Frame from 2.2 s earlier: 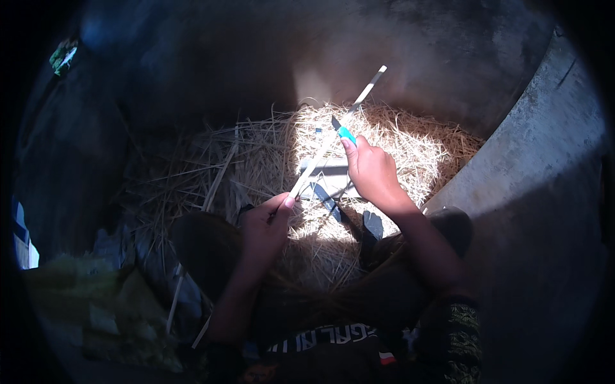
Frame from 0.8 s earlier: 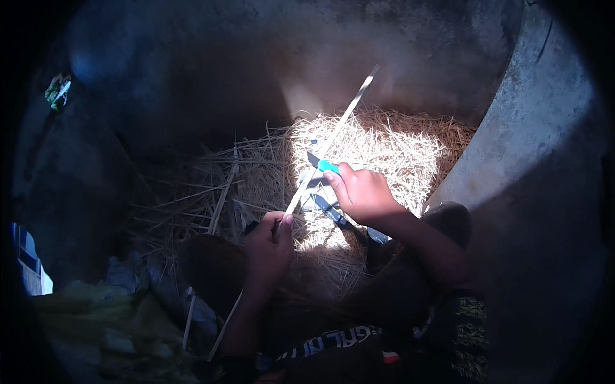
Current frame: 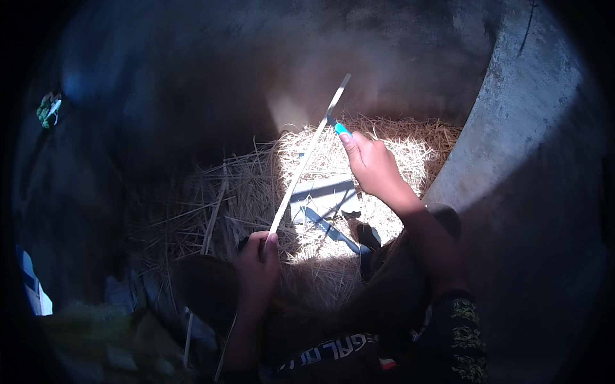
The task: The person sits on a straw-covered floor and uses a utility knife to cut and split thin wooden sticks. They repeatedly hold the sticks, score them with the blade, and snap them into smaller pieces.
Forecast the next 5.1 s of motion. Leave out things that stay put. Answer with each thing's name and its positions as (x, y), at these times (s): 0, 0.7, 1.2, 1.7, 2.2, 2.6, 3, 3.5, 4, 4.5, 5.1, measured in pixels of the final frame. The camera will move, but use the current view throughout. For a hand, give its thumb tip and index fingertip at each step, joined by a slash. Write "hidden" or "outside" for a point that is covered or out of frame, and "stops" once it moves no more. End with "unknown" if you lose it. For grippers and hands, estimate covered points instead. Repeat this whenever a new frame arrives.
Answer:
turquoise utility knife: (342, 131) (367, 111) (296, 197) (346, 126) (304, 191) (394, 101) (393, 122) (395, 125) (404, 124) (369, 132) (383, 127)
long thin wooden stick: (287, 197) (295, 204) (280, 213) (292, 206) (283, 212) (291, 213) (305, 203) (310, 208) (309, 204) (307, 207) (313, 214)
left hand: (273, 238)/(271, 239) (278, 240)/(278, 244) (270, 236)/(274, 248) (272, 240)/(276, 251) (271, 236)/(274, 250) (276, 241)/(281, 254) (288, 244)/(284, 249) (291, 247)/(287, 249) (288, 247)/(285, 250) (287, 247)/(285, 252) (296, 245)/(291, 259)
right hand: (348, 136)/(358, 151) (370, 115)/(371, 136) (297, 209)/(312, 197) (343, 131)/(353, 144) (307, 198)/(320, 190) (396, 104)/(384, 124) (373, 113)/(373, 125) (374, 122)/(373, 126) (387, 118)/(386, 118) (365, 140)/(366, 142) (384, 140)/(389, 141)

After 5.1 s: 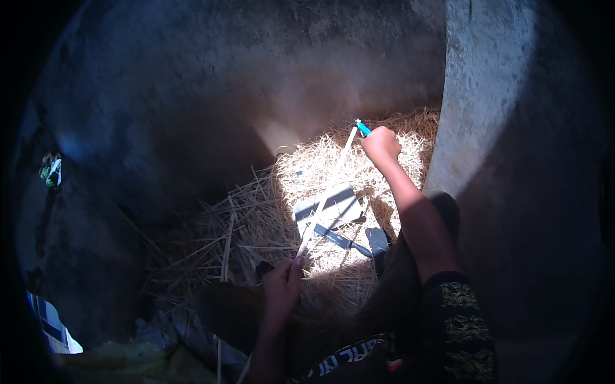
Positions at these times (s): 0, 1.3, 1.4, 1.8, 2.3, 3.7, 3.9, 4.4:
turquoise utility knife: (364, 130) (291, 189) (292, 205) (317, 215) (313, 222) (315, 224) (315, 224) (318, 219)
long thin wooden stick: (311, 228) (267, 216) (272, 215) (302, 205) (303, 210) (302, 214) (303, 214) (302, 207)
left hand: (300, 259)/(299, 273) (263, 230)/(264, 218) (269, 225)/(269, 216) (301, 211)/(303, 217) (294, 217)/(302, 223) (296, 221)/(302, 224) (296, 222)/(302, 226) (289, 219)/(296, 220)
right hand: (368, 142)/(373, 142) (293, 198)/(296, 190) (296, 213)/(300, 202) (317, 226)/(318, 210) (321, 232)/(319, 219) (329, 233)/(327, 221) stops

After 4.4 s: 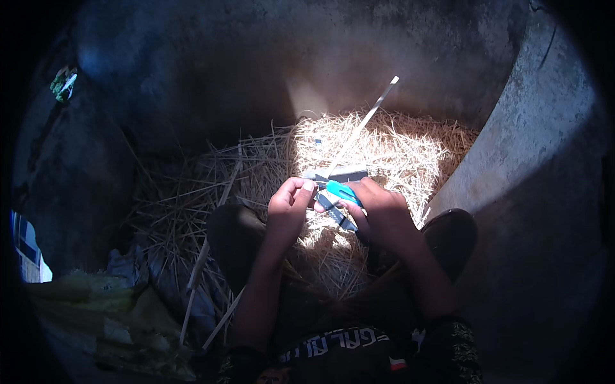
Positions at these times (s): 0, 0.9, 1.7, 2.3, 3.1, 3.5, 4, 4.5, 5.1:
turquoise utility knife: (342, 192) (343, 194) (335, 196) (330, 196) (327, 191) (325, 191) (324, 192) (322, 201) (310, 200)
long thin wooden stick: (328, 176) (327, 179) (309, 181) (312, 174) (305, 171) (305, 169) (306, 170) (304, 176) (301, 177)
left hand: (312, 184)/(317, 187) (321, 196)/(319, 191) (307, 186)/(310, 188) (305, 190)/(304, 188) (294, 188)/(298, 186) (293, 187)/(297, 185) (294, 188)/(298, 186) (298, 191)/(298, 192) (299, 197)/(295, 196)
right hand: (348, 206)/(351, 194) (350, 206)/(352, 193) (341, 212)/(350, 198) (339, 210)/(346, 212) (346, 205)/(346, 207) (346, 205)/(341, 203) (347, 207)/(340, 203) (340, 215)/(343, 213) (329, 215)/(318, 209)

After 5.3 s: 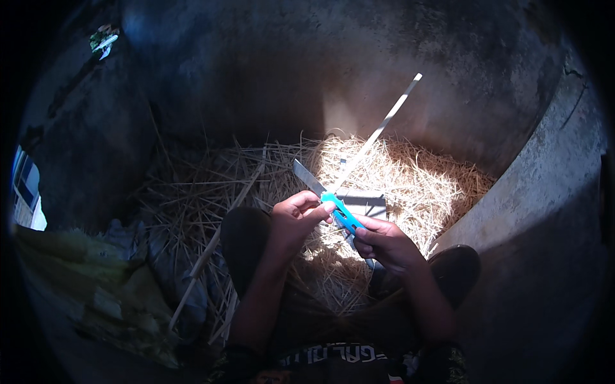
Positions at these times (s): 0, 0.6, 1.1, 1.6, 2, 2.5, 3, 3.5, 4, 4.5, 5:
turquoise utility knife: (342, 213) (342, 213) (344, 217) (340, 213) (340, 216) (337, 217) (339, 214) (390, 196) (390, 196) (372, 207) (364, 204)
long thin wooden stick: (334, 188) (334, 188) (343, 197) (335, 189) (338, 192) (327, 190) (316, 188) (314, 196) (320, 198) (322, 198) (318, 204)
left hand: (333, 205)/(330, 203) (332, 207)/(330, 205) (336, 209)/(336, 208) (333, 211)/(331, 204) (333, 211)/(331, 206) (328, 204)/(326, 205) (309, 198)/(314, 202) (321, 213)/(317, 196) (324, 214)/(320, 202) (323, 213)/(320, 202) (317, 210)/(315, 201)
right hand: (360, 232)/(343, 222) (359, 230)/(341, 218) (356, 234)/(344, 228) (352, 231)/(337, 227) (351, 232)/(339, 227) (350, 233)/(341, 226) (357, 230)/(344, 227) (392, 201)/(384, 207) (388, 204)/(380, 214) (371, 218)/(358, 201) (369, 234)/(357, 210)

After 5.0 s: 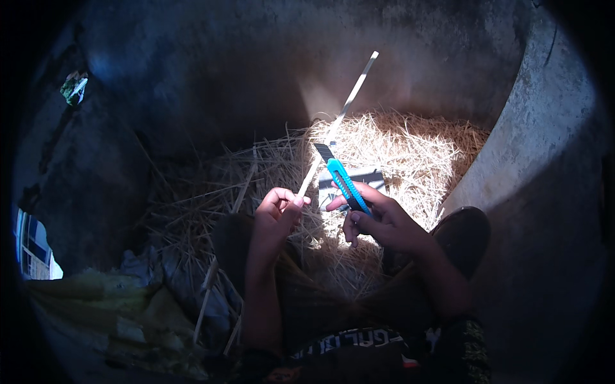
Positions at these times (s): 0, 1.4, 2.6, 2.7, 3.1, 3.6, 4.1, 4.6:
turquoise utility knife: (345, 184) (387, 142) (413, 118) (439, 110) (386, 139) (351, 190) (389, 149) (375, 148)
long thin wooden stick: (302, 193) (332, 195) (337, 201) (341, 204) (323, 191) (331, 196) (338, 199) (331, 194)
left hand: (300, 199)/(299, 191) (325, 213)/(324, 216) (321, 222)/(326, 230) (324, 224)/(328, 231) (317, 212)/(321, 220) (320, 216)/(325, 224) (329, 225)/(330, 222) (322, 221)/(322, 204)
right hand: (355, 214)/(340, 192) (390, 148)/(398, 155) (409, 125)/(411, 138) (432, 115)/(430, 132) (387, 147)/(390, 156) (356, 185)/(368, 179) (390, 154)/(398, 159) (376, 155)/(386, 160)

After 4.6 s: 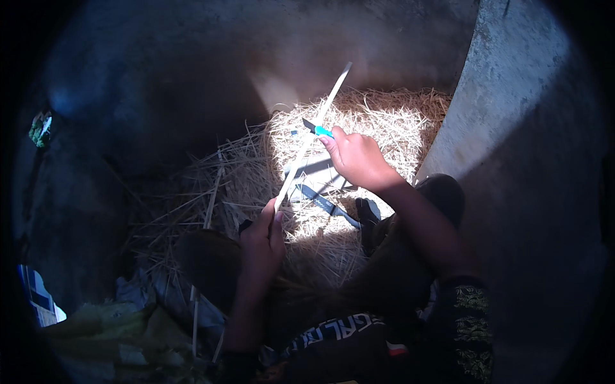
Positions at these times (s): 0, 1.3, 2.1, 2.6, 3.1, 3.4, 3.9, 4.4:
turquoise utility knife: (325, 132) (318, 159) (310, 169) (335, 127) (305, 157) (307, 153) (377, 94) (308, 153)
left hand: (280, 217)/(278, 200) (285, 212)/(285, 212) (278, 209)/(283, 211) (280, 213)/(287, 218) (272, 206)/(282, 213) (272, 203)/(282, 209) (278, 218)/(288, 224) (277, 208)/(273, 207)
right hand: (326, 140)/(340, 143) (320, 164)/(333, 164) (311, 172)/(323, 169) (335, 132)/(344, 142) (305, 164)/(317, 157) (307, 158)/(318, 149) (379, 97)/(376, 114) (307, 161)/(322, 162)

